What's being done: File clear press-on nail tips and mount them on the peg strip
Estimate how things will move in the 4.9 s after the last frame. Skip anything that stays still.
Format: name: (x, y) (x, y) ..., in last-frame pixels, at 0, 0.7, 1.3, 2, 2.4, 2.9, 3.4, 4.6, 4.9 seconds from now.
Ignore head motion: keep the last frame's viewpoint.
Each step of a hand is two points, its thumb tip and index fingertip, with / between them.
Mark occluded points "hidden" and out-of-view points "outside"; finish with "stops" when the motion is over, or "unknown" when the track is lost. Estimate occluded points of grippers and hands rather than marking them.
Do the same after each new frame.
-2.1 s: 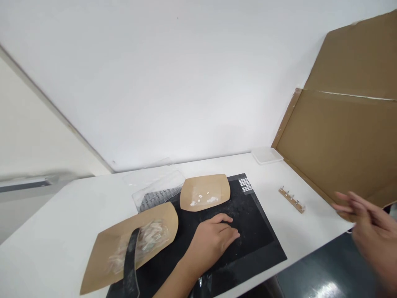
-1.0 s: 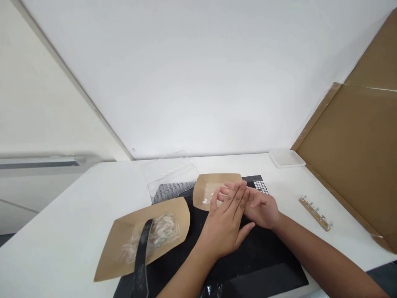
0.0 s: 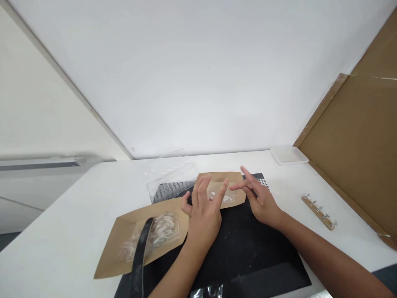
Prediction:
cardboard peg strip: (319, 212) (319, 212) (319, 213) (251, 233) (244, 231) stops
left hand: (211, 199)/(225, 182) (210, 202)/(224, 187) (224, 203)/(224, 192) (215, 212)/(230, 199) (222, 214)/(230, 208) (230, 219)/(234, 216) (222, 210)/(224, 189) (229, 217)/(226, 196) (229, 218)/(227, 197)
right hand: (245, 188)/(245, 166) (343, 215)/(395, 202) (321, 217)/(354, 200) (259, 239)/(255, 198) (266, 190)/(263, 184) (272, 176)/(270, 171) (279, 191)/(277, 187) (277, 191)/(278, 194) (277, 189)/(280, 194)

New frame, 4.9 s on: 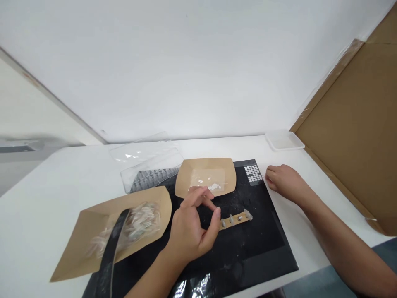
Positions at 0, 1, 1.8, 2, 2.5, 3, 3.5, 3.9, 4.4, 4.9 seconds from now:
left hand: (214, 210)/(210, 188) (193, 194)/(181, 187) (201, 187)/(200, 190) (202, 189)/(200, 194) (207, 196)/(207, 197) (212, 205)/(209, 204) (214, 208)/(215, 207) (211, 205)/(210, 205) (210, 204)/(211, 204) (207, 198)/(207, 199)
right hand: (270, 177)/(272, 182) (269, 180)/(265, 176) (268, 173)/(262, 173) (267, 173)/(262, 172) (266, 174)/(263, 173) stops

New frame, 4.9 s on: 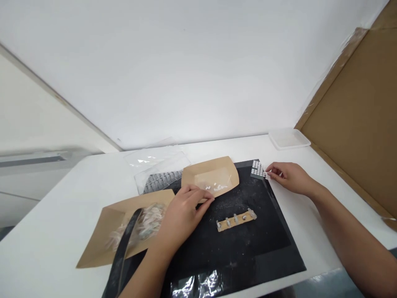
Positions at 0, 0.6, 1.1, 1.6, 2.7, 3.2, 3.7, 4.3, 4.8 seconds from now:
left hand: (211, 198)/(211, 198) (208, 192)/(203, 188) (198, 184)/(195, 186) (201, 187)/(202, 186) (200, 189)/(196, 167) (202, 189)/(200, 172) (195, 190)/(199, 178) (206, 192)/(209, 190) (206, 191)/(215, 184)
right hand: (269, 174)/(268, 174) (270, 173)/(269, 174) (268, 174)/(267, 175) (278, 168)/(267, 165) (271, 180)/(266, 177) (272, 181)/(271, 180) (271, 180)/(269, 179) (273, 168)/(268, 171) (274, 176)/(270, 174)

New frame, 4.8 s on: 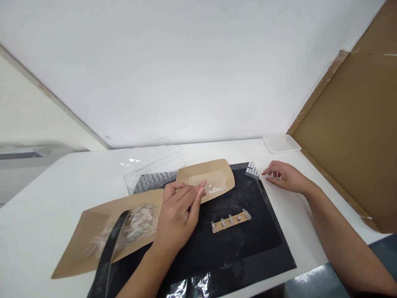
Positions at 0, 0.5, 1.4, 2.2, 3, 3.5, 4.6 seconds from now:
left hand: (202, 191)/(211, 185) (203, 193)/(209, 188) (208, 197)/(203, 189) (208, 197)/(197, 189) (213, 200)/(206, 190) (221, 208)/(221, 204) (236, 215)/(239, 220)
right hand: (268, 178)/(263, 176) (264, 178)/(260, 179) (263, 177)/(260, 179) (259, 177)/(261, 180) (261, 173)/(260, 175) (261, 171)/(261, 172) (241, 198)/(240, 197)

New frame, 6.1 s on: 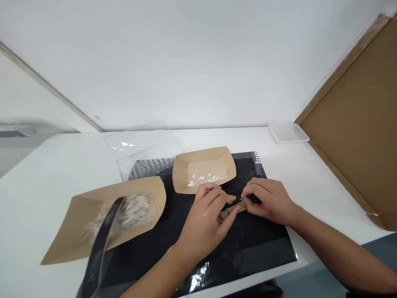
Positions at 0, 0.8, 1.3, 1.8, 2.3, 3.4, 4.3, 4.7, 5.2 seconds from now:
left hand: (237, 206)/(236, 202) (236, 205)/(240, 209) (233, 204)/(235, 210) (235, 204)/(240, 206) (237, 205)/(241, 207) (237, 208)/(239, 207) stops
right hand: (247, 196)/(245, 199) (244, 201)/(243, 203) (244, 204)/(242, 201) (243, 203)/(243, 203) (245, 205)/(246, 206) (244, 205)/(245, 207) (243, 206)/(243, 208) (244, 207)/(242, 208) (246, 210)/(244, 208)

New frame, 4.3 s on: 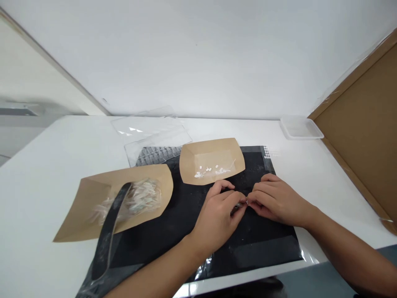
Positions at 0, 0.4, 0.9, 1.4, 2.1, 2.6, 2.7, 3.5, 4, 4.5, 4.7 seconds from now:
cardboard peg strip: (241, 204) (242, 204) (242, 204) (241, 205) (241, 206) (241, 205) (242, 205) (236, 210) stops
left hand: (245, 202)/(247, 206) (245, 203)/(248, 205) (245, 202)/(248, 205) (244, 203)/(247, 203) (241, 205)/(245, 204) (241, 204)/(250, 197) (242, 204)/(250, 197) (213, 174)/(214, 176) (208, 172)/(205, 149) (211, 178)/(205, 145) (203, 175)/(199, 142)
right hand: (252, 201)/(251, 203) (253, 202)/(250, 203) (255, 206)/(253, 203) (252, 207)/(249, 203) (249, 208)/(250, 202) (258, 185)/(255, 185) (262, 179)/(255, 180) (262, 176)/(260, 180) (248, 163)/(232, 152) (215, 171)/(187, 147) (219, 163)/(184, 159)

